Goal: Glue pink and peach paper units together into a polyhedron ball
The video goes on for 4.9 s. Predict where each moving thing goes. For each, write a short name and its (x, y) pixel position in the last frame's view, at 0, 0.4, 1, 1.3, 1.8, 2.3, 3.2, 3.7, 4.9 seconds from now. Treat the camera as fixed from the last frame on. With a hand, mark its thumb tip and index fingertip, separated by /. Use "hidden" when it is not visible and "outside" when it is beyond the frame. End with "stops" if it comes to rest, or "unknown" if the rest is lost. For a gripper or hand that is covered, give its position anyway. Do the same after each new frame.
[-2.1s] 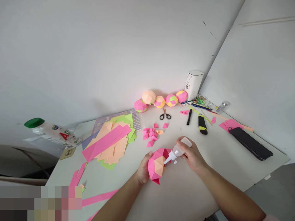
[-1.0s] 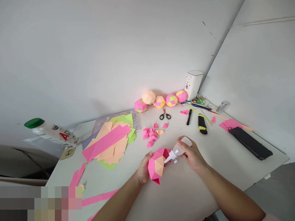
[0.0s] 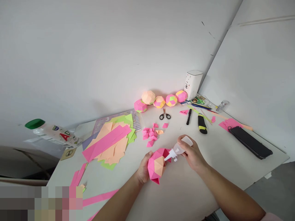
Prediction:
partly built pink and peach paper ball: (157, 165) (157, 165) (157, 165) (158, 165) (158, 165) (158, 165) (153, 162) (152, 162) (153, 154)
small white glue bottle: (180, 147) (179, 148) (180, 147) (178, 150) (181, 144) (178, 137) (177, 133) stops
left hand: (152, 150)/(163, 155) (153, 150)/(163, 155) (152, 150)/(163, 155) (153, 150)/(165, 155) (153, 150)/(163, 157) (153, 150)/(164, 158) (145, 147)/(160, 151) (144, 147)/(160, 153) (143, 144)/(157, 144)
right hand: (178, 140)/(179, 145) (177, 141)/(178, 145) (178, 140)/(180, 145) (175, 142)/(178, 148) (185, 132)/(181, 139) (181, 135)/(177, 136) (173, 136)/(177, 130) (179, 140)/(177, 132) (173, 141)/(173, 143)

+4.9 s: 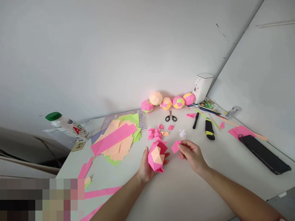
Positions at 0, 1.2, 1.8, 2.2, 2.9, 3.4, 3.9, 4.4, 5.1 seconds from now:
partly built pink and peach paper ball: (157, 156) (163, 161) (163, 162) (164, 161) (163, 160) (163, 161) (164, 161) (165, 162) (170, 149)
folded pink paper unit: (176, 147) (170, 156) (171, 157) (171, 158) (170, 162) (170, 163) (170, 163) (171, 165) (174, 155)
left hand: (148, 144)/(162, 146) (158, 157)/(167, 148) (158, 157)/(167, 146) (159, 157)/(167, 147) (162, 161)/(163, 146) (163, 160)/(163, 147) (165, 163)/(164, 147) (164, 163)/(167, 150) (176, 176)/(176, 186)
right hand: (179, 144)/(178, 147) (171, 153)/(171, 158) (171, 154)/(170, 159) (172, 155)/(171, 159) (171, 158)/(170, 161) (170, 160)/(170, 162) (168, 163)/(172, 166) (168, 163)/(175, 168) (173, 152)/(175, 157)

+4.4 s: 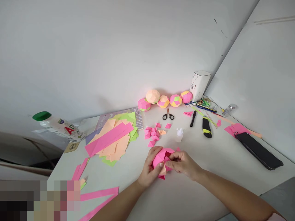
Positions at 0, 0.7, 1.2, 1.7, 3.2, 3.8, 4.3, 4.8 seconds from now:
partly built pink and peach paper ball: (162, 161) (167, 148) (165, 146) (159, 151) (156, 146) stops
folded pink paper unit: (168, 165) (171, 154) (168, 156) (163, 158) (158, 153) stops
folded pink paper unit: (178, 150) (178, 150) (178, 150) (178, 150) (173, 153) (165, 156) (164, 152) (164, 153)
left hand: (162, 162)/(164, 149) (173, 174)/(174, 185) (164, 158)/(168, 157) (162, 156)/(166, 162) (157, 151)/(161, 152) (156, 148)/(160, 148) stops
right hand: (165, 163)/(172, 167) (170, 151)/(172, 156) (168, 154)/(167, 157) (164, 161)/(165, 162) (175, 153)/(172, 156) (170, 158)/(161, 157) (169, 161)/(161, 155) (180, 138)/(186, 127)

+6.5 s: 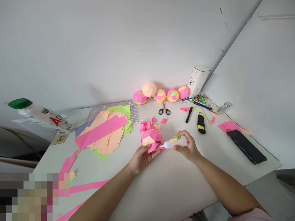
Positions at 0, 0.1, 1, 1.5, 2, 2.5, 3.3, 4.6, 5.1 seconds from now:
small white glue bottle: (177, 142) (177, 142) (177, 141) (177, 137) (174, 138) (172, 139) (176, 133) (173, 141) (174, 141)
right hand: (173, 146)/(176, 139) (173, 146)/(177, 140) (173, 143)/(178, 140) (177, 132)/(180, 136) (176, 130)/(176, 138) (175, 130)/(175, 138) (178, 134)/(177, 133) (173, 149)/(172, 140) (174, 149)/(174, 140)

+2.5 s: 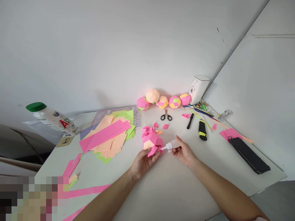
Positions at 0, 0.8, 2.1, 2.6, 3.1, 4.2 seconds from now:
small white glue bottle: (174, 145) (177, 139) (175, 147) (176, 147) (175, 147) (182, 134)
right hand: (176, 135)/(176, 144) (180, 139)/(179, 138) (174, 155)/(174, 146) (175, 155)/(176, 146) (174, 155)/(175, 146) (178, 139)/(186, 127)

